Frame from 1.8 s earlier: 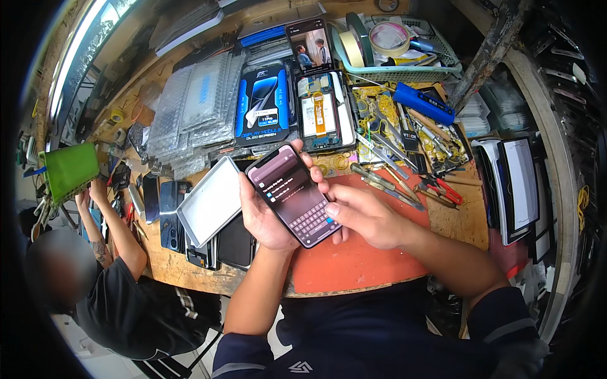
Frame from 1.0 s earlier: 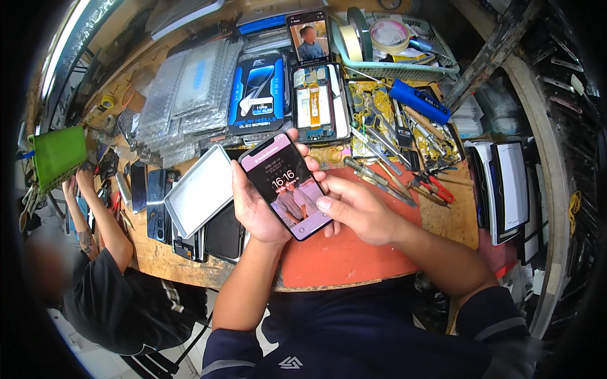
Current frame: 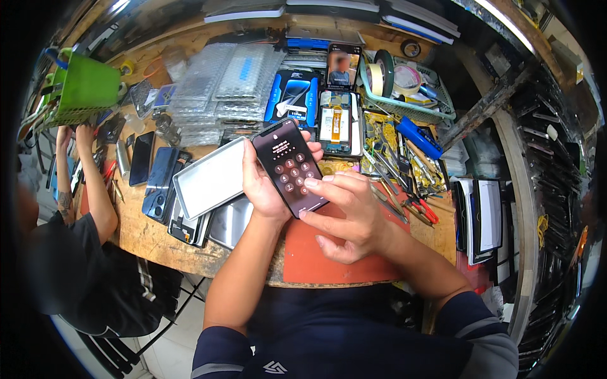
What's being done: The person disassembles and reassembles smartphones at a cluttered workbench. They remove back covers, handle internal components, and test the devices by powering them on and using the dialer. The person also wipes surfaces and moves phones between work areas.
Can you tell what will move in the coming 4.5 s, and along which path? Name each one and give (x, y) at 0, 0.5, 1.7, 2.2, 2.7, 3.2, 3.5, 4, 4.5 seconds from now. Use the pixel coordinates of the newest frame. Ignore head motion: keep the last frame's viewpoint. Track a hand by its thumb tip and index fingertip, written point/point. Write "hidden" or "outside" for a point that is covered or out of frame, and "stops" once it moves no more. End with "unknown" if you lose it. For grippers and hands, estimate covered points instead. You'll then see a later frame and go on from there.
black notched iPhone: (290, 169) (293, 171) (281, 167) (321, 192) (329, 202) (334, 189) (332, 182) (326, 176) (317, 174)
left hand: (239, 141)/(293, 123) (242, 142)/(293, 124) (230, 144)/(277, 120) (279, 155)/(327, 150) (298, 161)/(342, 160) (301, 153)/(345, 153) (297, 146)/(341, 147) (287, 142)/(332, 141) (275, 141)/(324, 138)
right hand: (324, 234)/(311, 216) (337, 219)/(330, 192) (334, 222)/(327, 192) (340, 202)/(337, 160) (334, 213)/(326, 174) (344, 209)/(334, 173) (344, 206)/(336, 171) (342, 211)/(335, 177) (335, 229)/(323, 193)

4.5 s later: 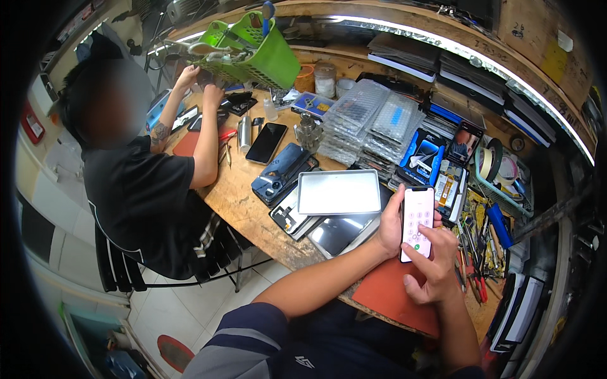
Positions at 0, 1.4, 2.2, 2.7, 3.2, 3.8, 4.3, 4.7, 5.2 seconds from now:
black notched iPhone: (417, 225) (397, 210) (414, 236) (418, 251) (410, 229) (412, 226) (413, 227) (412, 226) (403, 221)
left hand: (397, 184)/(434, 198) (367, 172)/(410, 170) (397, 191)/(433, 203) (410, 205)/(438, 220) (392, 187)/(431, 199) (389, 183)/(430, 193) (392, 184)/(432, 195) (390, 183)/(430, 196) (379, 177)/(421, 184)
right hand: (414, 273)/(418, 240) (394, 285)/(399, 256) (429, 256)/(442, 224) (419, 264)/(429, 230) (403, 281)/(409, 257) (413, 275)/(416, 249) (435, 256)/(441, 231) (436, 248)/(442, 226) (434, 243)/(439, 229)

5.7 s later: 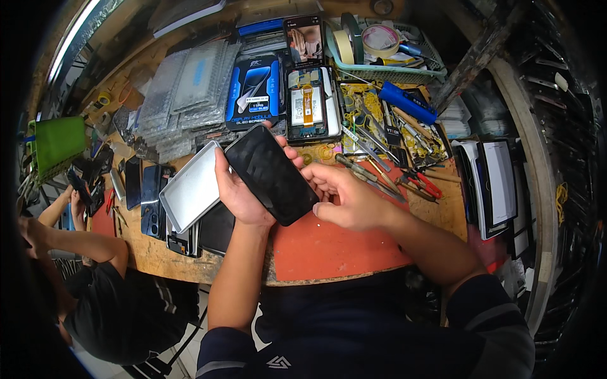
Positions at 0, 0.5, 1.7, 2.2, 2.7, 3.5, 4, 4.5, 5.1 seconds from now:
black notched iPhone: (271, 174) (273, 174) (276, 176) (276, 175) (307, 176) (308, 165) (274, 175) (270, 173) (302, 187)
left hand: (213, 150)/(266, 120) (214, 150)/(266, 121) (218, 149)/(275, 122) (221, 151)/(277, 123) (254, 144)/(313, 134) (268, 134)/(311, 127) (221, 149)/(273, 126) (216, 149)/(265, 123) (250, 153)/(300, 139)
right hand: (313, 210)/(296, 191) (310, 209)/(295, 190) (303, 201)/(299, 190) (304, 200)/(304, 166) (312, 188)/(317, 140) (342, 162)/(334, 146) (332, 174)/(322, 159) (308, 223)/(290, 199) (307, 219)/(287, 174)

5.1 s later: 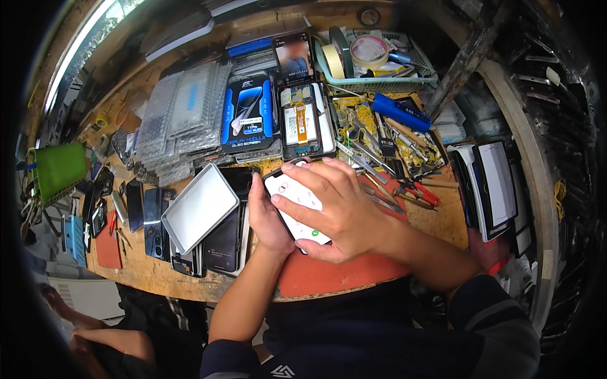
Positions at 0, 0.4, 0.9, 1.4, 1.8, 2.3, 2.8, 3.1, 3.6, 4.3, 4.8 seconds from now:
black notched iPhone: (300, 206) (305, 209) (279, 199) (248, 190) (250, 191) (285, 202) (293, 204) (288, 202) (283, 201) (282, 203) (269, 195)
left hand: (247, 175)/(295, 158) (253, 178)/(298, 160) (227, 171)/(279, 151) (187, 177)/(229, 141) (189, 177)/(231, 144) (230, 172)/(280, 151) (242, 174)/(297, 160) (235, 173)/(285, 154) (229, 171)/(281, 153) (226, 174)/(279, 156) (211, 173)/(261, 146)
right hand: (306, 236)/(284, 194) (306, 233)/(285, 186) (306, 257)/(281, 220) (308, 257)/(289, 224) (309, 241)/(297, 203) (314, 224)/(299, 180) (310, 229)/(291, 186) (310, 225)/(298, 190) (348, 182)/(359, 188) (336, 176)/(343, 178) (316, 217)/(313, 210)

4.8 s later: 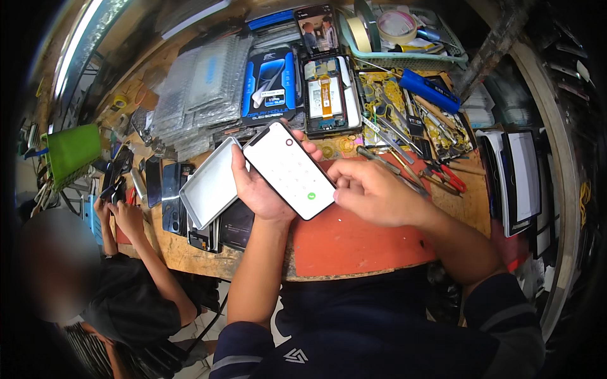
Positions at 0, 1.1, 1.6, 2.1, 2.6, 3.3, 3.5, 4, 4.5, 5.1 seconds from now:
black notched iPhone: (290, 170) (344, 157) (265, 175) (243, 161) (245, 165) (244, 196) (246, 200) (245, 197) (240, 200) (241, 200)
white rectangular box lid: (211, 185) (213, 186) (234, 186) (237, 190) (236, 192) (241, 174) (240, 174) (233, 178) (237, 176) (238, 179)
smartphone with light blue back and label: (154, 181) (154, 181) (154, 181) (154, 181) (154, 181) (154, 181) (154, 181) (154, 181) (154, 181) (159, 168)
left hand: (231, 147)/(283, 119) (220, 220)/(208, 215) (278, 224)/(261, 215) (259, 231)/(239, 222) (257, 230)/(236, 222) (260, 233)/(245, 226) (257, 233)/(242, 227) (245, 235)/(232, 227) (244, 234)/(233, 225) (167, 172)/(153, 170)
right hand: (338, 194)/(335, 188) (359, 201)/(359, 144) (297, 203)/(286, 158) (270, 182)/(262, 150) (269, 185)/(262, 145) (253, 216)/(246, 166) (253, 221)/(247, 172) (254, 226)/(253, 174) (263, 239)/(256, 186) (363, 226)/(379, 184)

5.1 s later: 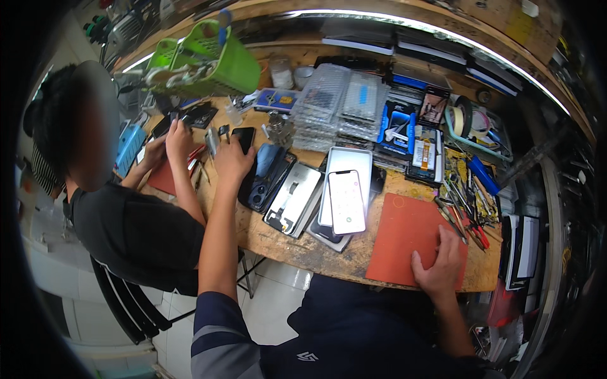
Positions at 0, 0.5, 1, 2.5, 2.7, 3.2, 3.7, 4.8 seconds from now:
smartphone with light blue back and label: (242, 142) (223, 141) (268, 180) (481, 229) (484, 227) (483, 225) (448, 173) (452, 176)
left hand: (250, 149)/(236, 140) (218, 135)/(224, 133) (236, 168)/(268, 125) (448, 200)/(451, 187) (460, 220)/(458, 211) (464, 228)/(465, 221) (435, 177)/(427, 170) (444, 177)/(433, 160)
right hand: (416, 255)/(440, 225) (416, 254)/(432, 233) (413, 245)/(423, 224) (481, 168)/(472, 201) (493, 166)/(486, 197) (489, 168)/(478, 192) (464, 172)/(438, 167) (466, 179)/(444, 168)

